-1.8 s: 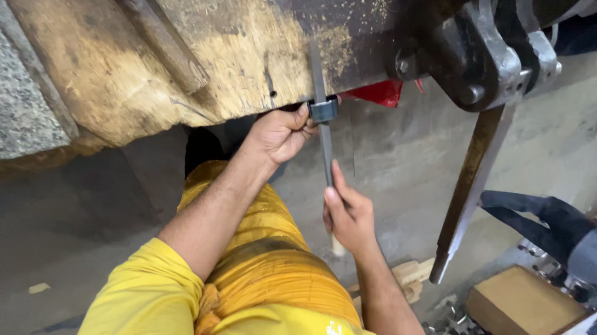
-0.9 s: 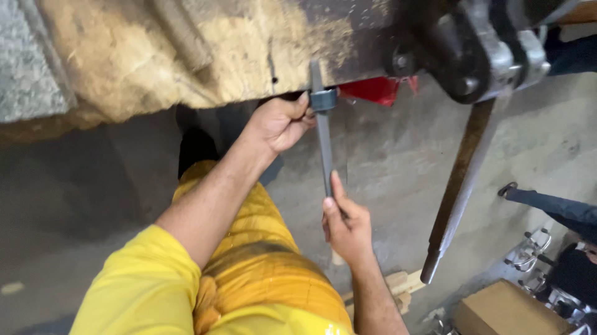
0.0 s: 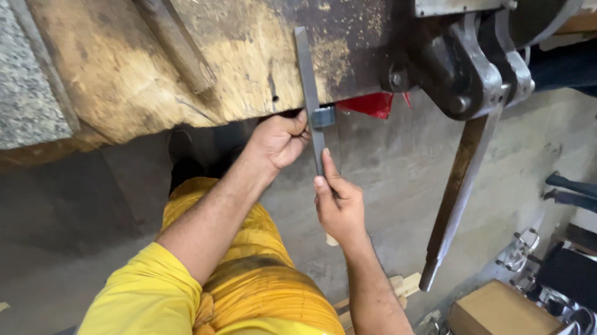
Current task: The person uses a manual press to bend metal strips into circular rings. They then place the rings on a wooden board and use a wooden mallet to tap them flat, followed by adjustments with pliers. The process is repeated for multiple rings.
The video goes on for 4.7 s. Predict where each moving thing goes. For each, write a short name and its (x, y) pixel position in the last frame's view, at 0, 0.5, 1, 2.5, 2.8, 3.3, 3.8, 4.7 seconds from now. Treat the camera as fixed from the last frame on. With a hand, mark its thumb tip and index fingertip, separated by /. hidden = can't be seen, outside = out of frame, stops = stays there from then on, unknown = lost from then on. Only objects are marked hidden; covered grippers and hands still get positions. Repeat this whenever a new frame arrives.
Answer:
flat file with white handle: (316, 138) (320, 147) (325, 161) (323, 165) (324, 177) (320, 173) (323, 175) (286, 189)
left hand: (308, 114)/(310, 99) (306, 114)/(310, 101) (309, 112)/(314, 101) (306, 122)/(308, 104) (310, 116)/(315, 106) (307, 117)/(310, 104) (304, 121)/(307, 102) (305, 115)/(311, 113)
right hand: (319, 184)/(327, 157) (318, 190)/(322, 163) (324, 200)/(331, 173) (325, 201)/(332, 174) (323, 210)/(329, 182) (320, 203)/(326, 176) (326, 206)/(332, 180) (295, 237)/(302, 208)

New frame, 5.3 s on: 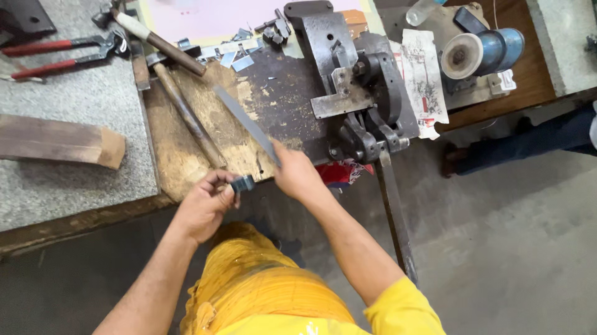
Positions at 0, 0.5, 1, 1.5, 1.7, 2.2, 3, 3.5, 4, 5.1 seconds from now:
metal strip ring: (243, 184) (297, 52) (334, 33) hidden hidden hidden (333, 27) (339, 26) stops
long steel press lever: (397, 219) (397, 219) (413, 276) (450, 291) (451, 293) (450, 290) (402, 260) (427, 254) (404, 242) (409, 244)
left hand: (231, 191)/(231, 182) (307, 70)/(301, 44) (331, 48)/(338, 9) (339, 40)/(344, 42) (333, 42)/(340, 45) (331, 51)/(339, 48) (320, 46)/(352, 11) (331, 46)/(357, 1) (330, 50)/(362, 9) (329, 51)/(361, 9)
right hand: (276, 166)/(275, 141) (364, 188)/(375, 177) (405, 269)/(418, 284) (398, 266)/(411, 278) (398, 267)/(411, 278) (402, 265)/(415, 274) (380, 248)/(400, 258) (396, 222)/(413, 237) (388, 218)/(395, 228) (393, 222)/(399, 226)

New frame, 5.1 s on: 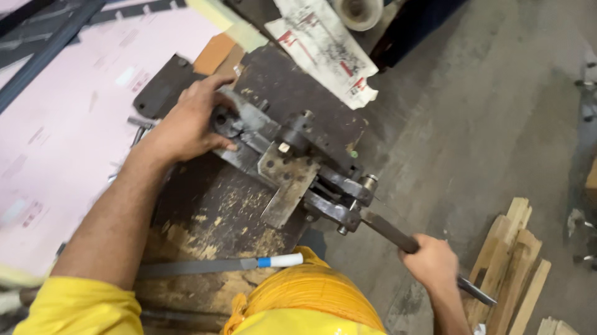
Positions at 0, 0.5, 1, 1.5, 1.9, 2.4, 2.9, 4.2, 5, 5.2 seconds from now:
left hand: (235, 151)/(233, 77) (229, 151)/(241, 80) (229, 145)/(233, 77) (230, 154)/(229, 66) (224, 139)/(239, 79) (231, 146)/(231, 71) (231, 148)/(235, 76) (236, 144)/(217, 81) (240, 143)/(216, 78) (242, 141)/(219, 76)
right hand: (404, 250)/(408, 245) (398, 250)/(402, 245) (403, 252)/(407, 245) (399, 248)/(404, 241) (411, 252)/(420, 246) (402, 256)/(409, 250) (403, 253)/(407, 246) (404, 246)/(410, 239) (405, 248)/(409, 241) (405, 250)/(409, 245)

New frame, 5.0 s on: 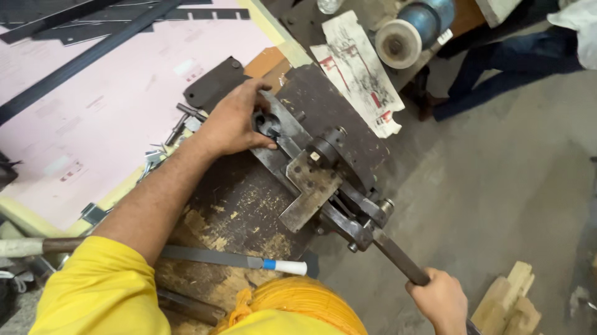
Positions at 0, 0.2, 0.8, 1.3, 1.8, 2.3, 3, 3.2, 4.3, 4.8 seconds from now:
metal strip ring: (266, 124) (266, 123) (267, 126) (265, 124) (268, 126) (219, 273) outside outside outside outside
long steel press lever: (429, 287) (428, 289) (433, 293) (424, 285) (426, 292) (420, 287) (407, 270) (402, 331) hidden hidden
left hand: (274, 145)/(266, 84) (276, 143)/(269, 82) (270, 140)/(273, 86) (264, 137)/(275, 89) (265, 135)/(284, 96) (258, 191)/(293, 131) outside outside outside outside
right hand: (407, 280)/(412, 274) (407, 282)/(411, 278) (408, 282)/(411, 272) (406, 282)/(411, 277) (404, 283)/(407, 277) (397, 275)/(402, 270) (395, 274)/(418, 266) (354, 325)/(366, 321) outside outside

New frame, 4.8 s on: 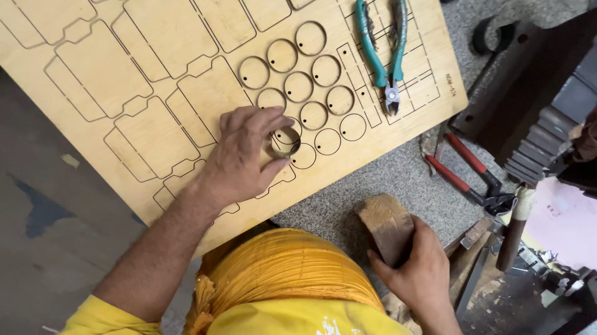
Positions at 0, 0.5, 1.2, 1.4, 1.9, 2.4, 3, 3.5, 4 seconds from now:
metal strip ring: (285, 141) (287, 130) (288, 128) (288, 128) (288, 131) (290, 134) (286, 132) (273, 131) (276, 134)
wooden block mallet: (388, 229) (388, 229) (390, 231) (389, 231) (389, 231) (389, 229) (429, 200) (332, 141) (318, 142)
left hand: (289, 158)/(280, 110) (295, 147)/(270, 98) (292, 141)/(271, 104) (293, 141)/(269, 105) (289, 145)/(272, 109) (289, 153)/(277, 107) (290, 147)/(271, 96) (286, 143)/(262, 92) (287, 149)/(264, 91)
right hand: (374, 252)/(416, 215) (374, 252)/(417, 215) (374, 250)/(418, 213) (374, 251)/(417, 213) (375, 252)/(417, 215) (374, 250)/(418, 216) (379, 237)/(426, 199) (299, 175)/(354, 116) (294, 172)/(346, 132)

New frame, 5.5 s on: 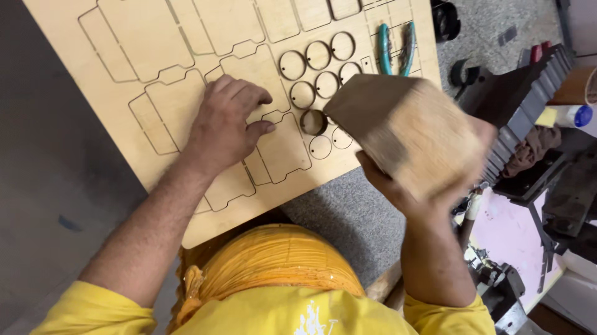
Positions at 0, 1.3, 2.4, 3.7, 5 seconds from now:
wooden block mallet: (406, 133) (352, 118) (384, 124) (354, 126) (368, 176)
left hand: (273, 128)/(266, 103) (275, 123)/(266, 100) (276, 131)/(269, 111) (277, 126)/(270, 109) (268, 133)/(271, 119)
right hand: (363, 168)/(418, 125) (341, 145)/(383, 103) (351, 158)/(390, 106) (345, 151)/(396, 117) unknown

